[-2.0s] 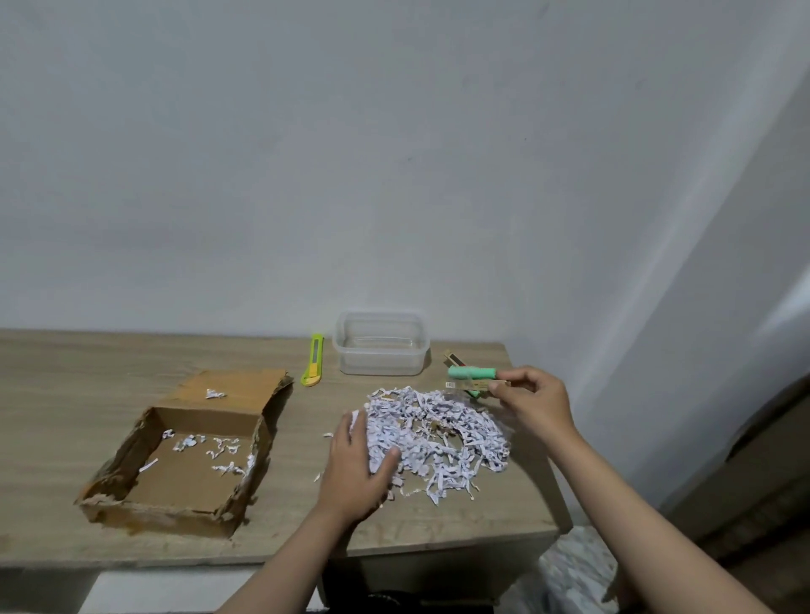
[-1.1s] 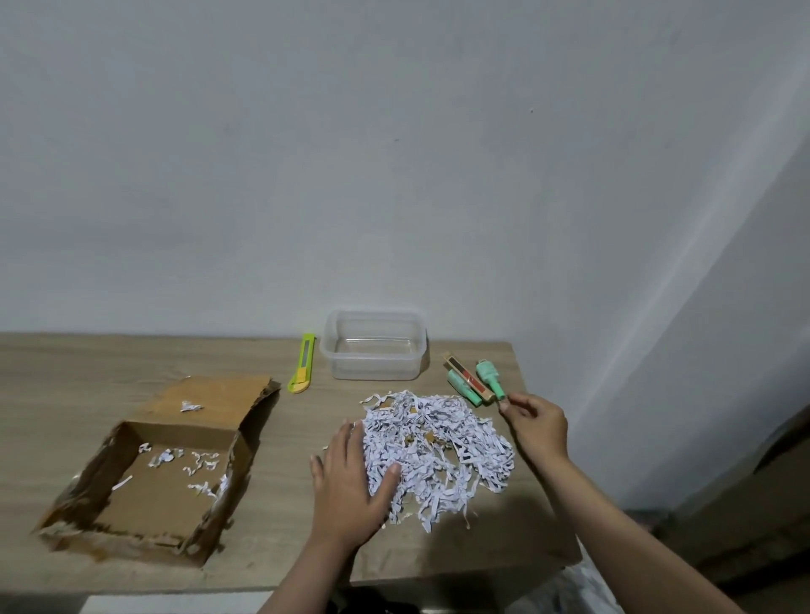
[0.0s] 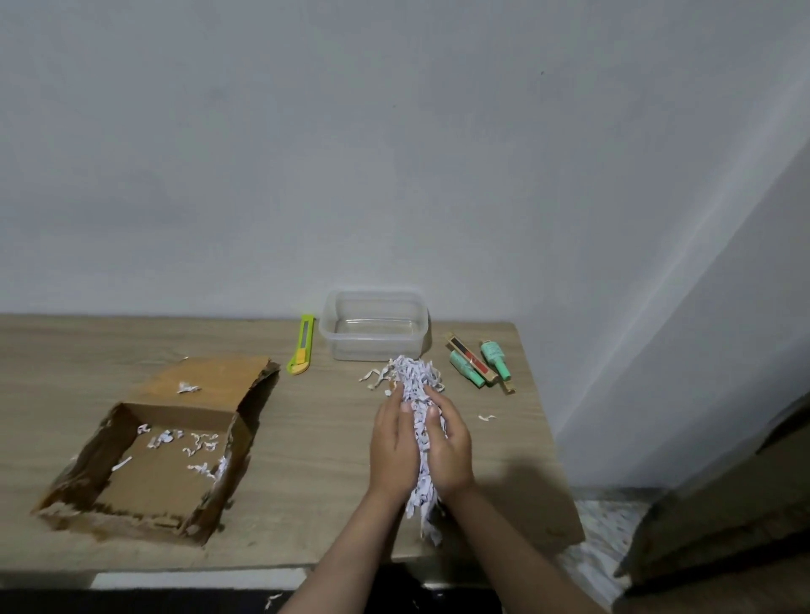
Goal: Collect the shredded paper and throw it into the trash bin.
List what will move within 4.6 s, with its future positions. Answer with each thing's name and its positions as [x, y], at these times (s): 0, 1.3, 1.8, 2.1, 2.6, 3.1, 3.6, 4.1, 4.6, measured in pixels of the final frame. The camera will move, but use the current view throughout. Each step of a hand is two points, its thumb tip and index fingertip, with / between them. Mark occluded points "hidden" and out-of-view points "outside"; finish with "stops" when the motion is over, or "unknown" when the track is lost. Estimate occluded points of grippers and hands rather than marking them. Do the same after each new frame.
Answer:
pile of white shredded paper: [420, 424] outside outside outside outside stops
left hand: [406, 403]/[405, 381] outside outside outside outside outside [320, 502]/[317, 469] stops
right hand: [427, 407]/[420, 388] outside outside outside outside outside [448, 465]/[470, 437] [384, 414]/[392, 393] [350, 537]/[354, 499]

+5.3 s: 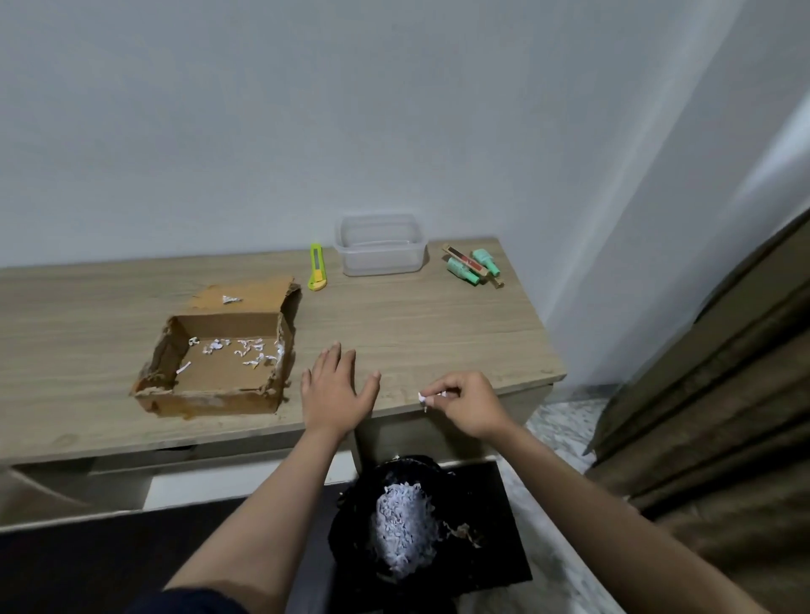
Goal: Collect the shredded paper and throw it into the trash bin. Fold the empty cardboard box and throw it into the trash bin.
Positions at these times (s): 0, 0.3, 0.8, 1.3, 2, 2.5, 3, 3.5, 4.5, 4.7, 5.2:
brown cardboard box: [220, 357] [220, 357] [220, 357] [220, 357] [220, 357] [241, 355] [253, 362] [265, 365] [439, 507] [415, 504] [402, 516]
small clump of paper scraps: [425, 400] [427, 458] hidden hidden hidden hidden hidden hidden hidden hidden hidden
left hand: [375, 373]/[353, 353] [376, 388]/[355, 358] [366, 414]/[353, 369] [367, 420]/[353, 371] [202, 340]/[207, 316] [177, 401]/[165, 350] [183, 396]/[138, 349] [182, 411]/[166, 369] [422, 578]/[396, 531] [410, 565]/[382, 524] [406, 398]/[400, 379]
right hand: [426, 399]/[423, 395] [430, 458]/[423, 457] [424, 407]/[430, 385] [435, 451]/[430, 443] [315, 342]/[317, 334] [256, 269]/[265, 281] [276, 298]/[264, 305] [249, 368]/[272, 338] [481, 535]/[490, 498] [458, 519]/[466, 479] [476, 394]/[469, 382]

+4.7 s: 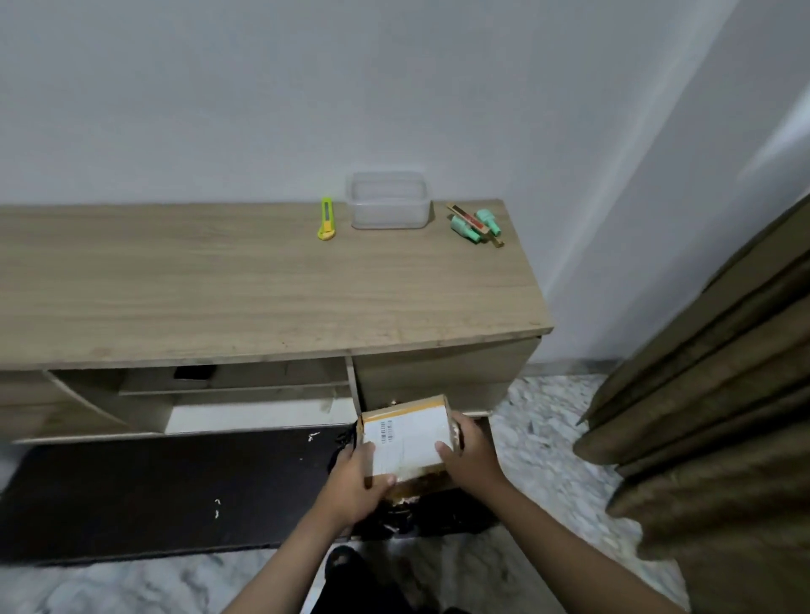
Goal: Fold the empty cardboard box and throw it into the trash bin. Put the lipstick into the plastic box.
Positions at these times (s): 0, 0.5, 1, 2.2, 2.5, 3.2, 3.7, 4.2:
mint green lipstick: [489, 222] [489, 222] [489, 222] [473, 220] [469, 209] [391, 163] [381, 180] [389, 197]
bunch of gold and green lipsticks: [470, 224] [470, 224] [470, 224] [464, 233] [466, 222] [384, 170] [383, 190] [384, 202]
brown cardboard box: [408, 444] [395, 455] [395, 455] hidden hidden hidden hidden hidden
left hand: [395, 476]/[374, 446] [399, 332]/[395, 316] [396, 263]/[375, 248] [400, 255]/[379, 236] stops
right hand: [440, 442]/[451, 412] [464, 334]/[458, 324] [469, 228]/[475, 209] [454, 243]/[463, 227] [455, 235]/[464, 214] [377, 183]/[376, 166] [379, 200]/[374, 189] [394, 207]/[379, 193]

